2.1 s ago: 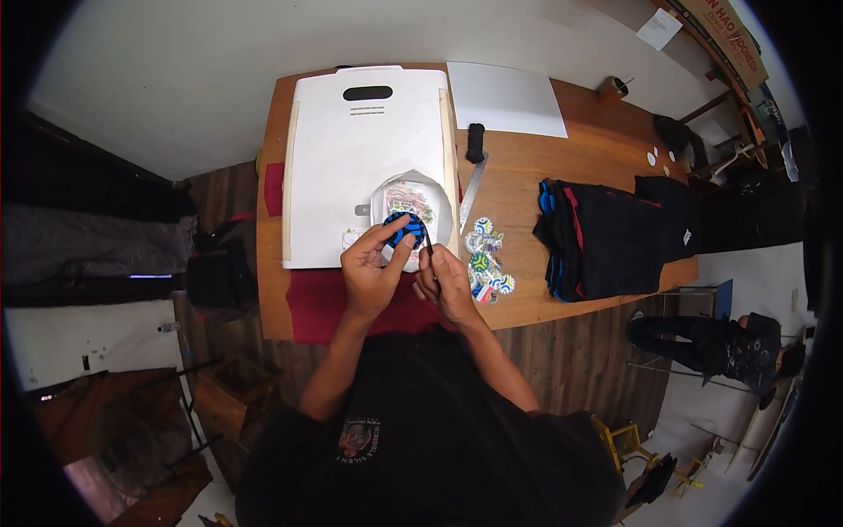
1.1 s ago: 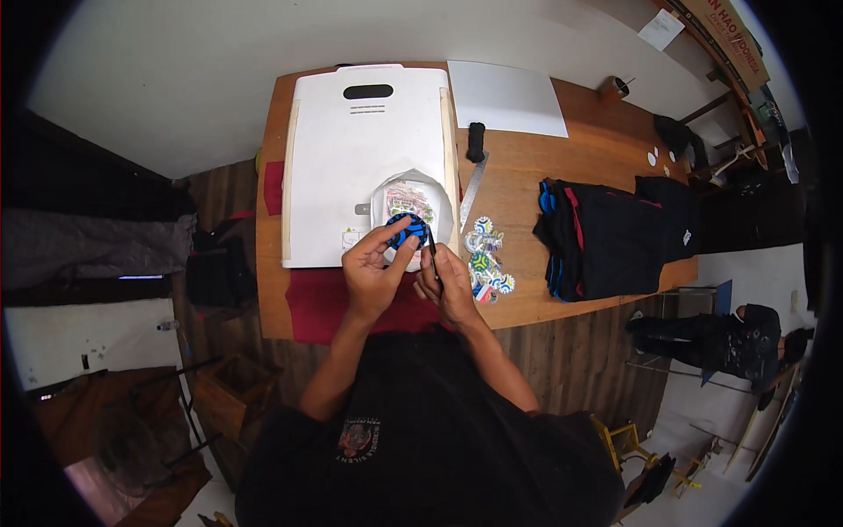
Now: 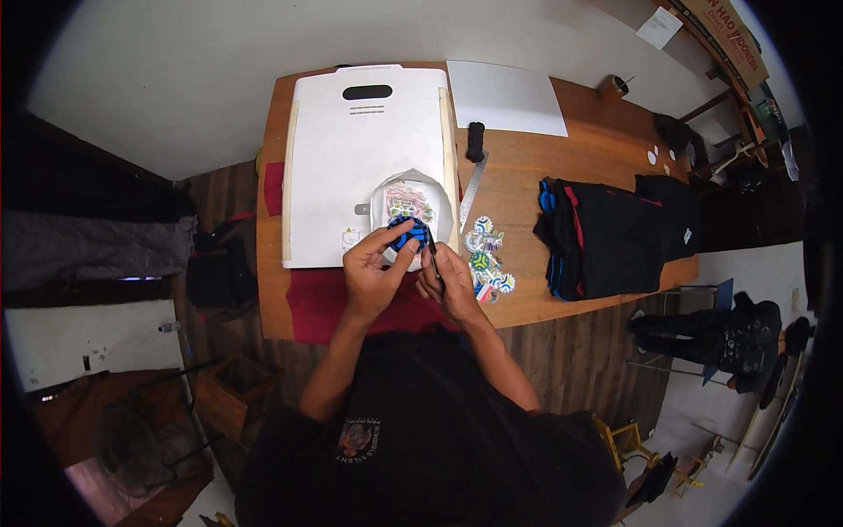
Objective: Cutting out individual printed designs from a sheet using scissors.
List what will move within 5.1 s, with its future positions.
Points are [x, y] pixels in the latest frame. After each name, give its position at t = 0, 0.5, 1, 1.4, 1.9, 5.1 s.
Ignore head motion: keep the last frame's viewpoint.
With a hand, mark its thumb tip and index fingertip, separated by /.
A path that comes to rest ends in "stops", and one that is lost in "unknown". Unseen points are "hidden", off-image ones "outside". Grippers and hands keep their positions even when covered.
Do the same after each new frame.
left hand: [408, 240]/[405, 217] [411, 245]/[409, 226] [411, 246]/[407, 228] [414, 247]/[410, 230] [418, 246]/[414, 232] [400, 237]/[399, 216]

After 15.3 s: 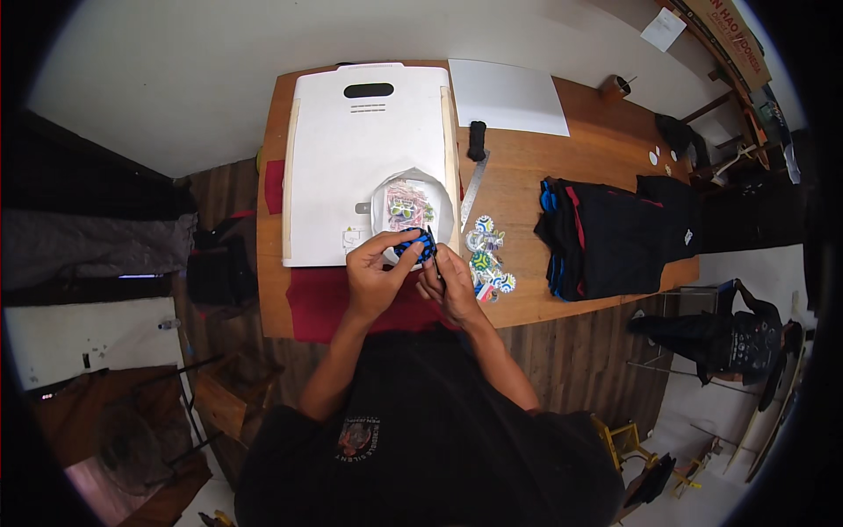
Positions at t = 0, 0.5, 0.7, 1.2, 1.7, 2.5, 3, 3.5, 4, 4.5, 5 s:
black scissors: [435, 256] [441, 254] [441, 250] [443, 277] [490, 296] [487, 303] [474, 295] [477, 293] [481, 296] [500, 291] [479, 240]
blue and black round printed design: [414, 245] [403, 240] [402, 247] [407, 284] [471, 290] [481, 253] stops
blue and black round printed design: hidden hidden hidden hidden hidden [471, 288] [469, 290] [472, 289] [472, 291] [485, 286] [437, 238]
left hand: [411, 244]/[410, 227] [400, 236]/[393, 211] [401, 241]/[392, 211] [400, 271]/[398, 252] [409, 303]/[410, 296] [415, 307]/[416, 296] [416, 307]/[416, 296] [418, 298]/[418, 287] [422, 292]/[423, 281] [433, 293]/[433, 281] [431, 240]/[419, 216]
right hand: [437, 247]/[421, 265] [442, 249]/[420, 261] [441, 245]/[419, 242] [413, 274]/[413, 272] [467, 289]/[467, 288] [475, 301]/[481, 285] [463, 294]/[469, 279] [465, 293]/[472, 279] [467, 294]/[475, 283] [475, 289]/[484, 279] [440, 251]/[450, 215]

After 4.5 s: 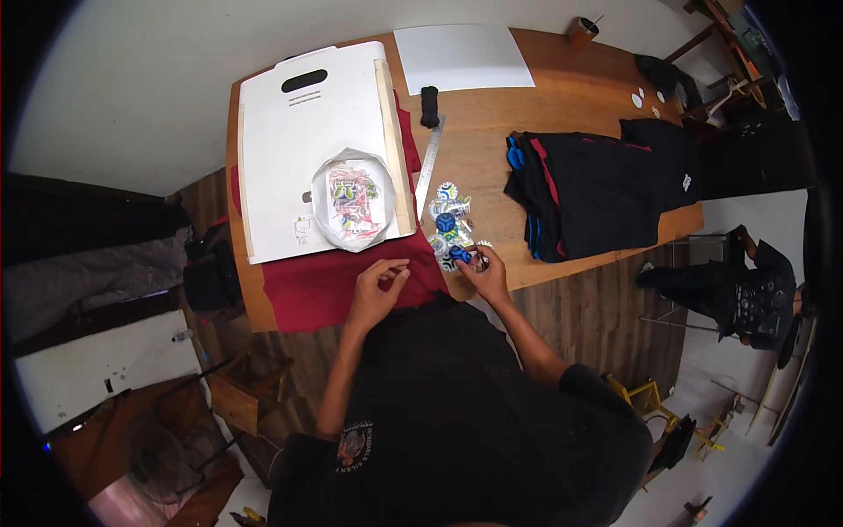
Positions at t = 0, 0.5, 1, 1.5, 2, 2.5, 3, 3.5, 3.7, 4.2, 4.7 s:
black scissors: [478, 260] [427, 211] [407, 199] [408, 189] [405, 188] [406, 193] [402, 191] [396, 229] [389, 221] stops
blue and black round printed design: [461, 256] [380, 215] [368, 210] [376, 202] [373, 199] [363, 212] [364, 213] [353, 212] [348, 213] [349, 215] [354, 219]
left hand: [400, 271]/[399, 258] [374, 218]/[359, 196] [354, 215]/[347, 198] [348, 215]/[338, 198] [346, 211]/[339, 193] [349, 212]/[339, 194] [350, 215]/[343, 195] [337, 212]/[333, 195] [342, 215]/[331, 194] [346, 216]/[334, 194] [353, 220]/[342, 197]
right hand: [451, 260]/[461, 248] [387, 228]/[393, 190] [376, 199]/[373, 202] [367, 193]/[375, 195] [366, 189]/[372, 191] [369, 195]/[369, 196] [368, 191]/[365, 194] [387, 210]/[373, 219] [388, 215]/[374, 230] [388, 221]/[379, 241] [388, 217]/[377, 238]

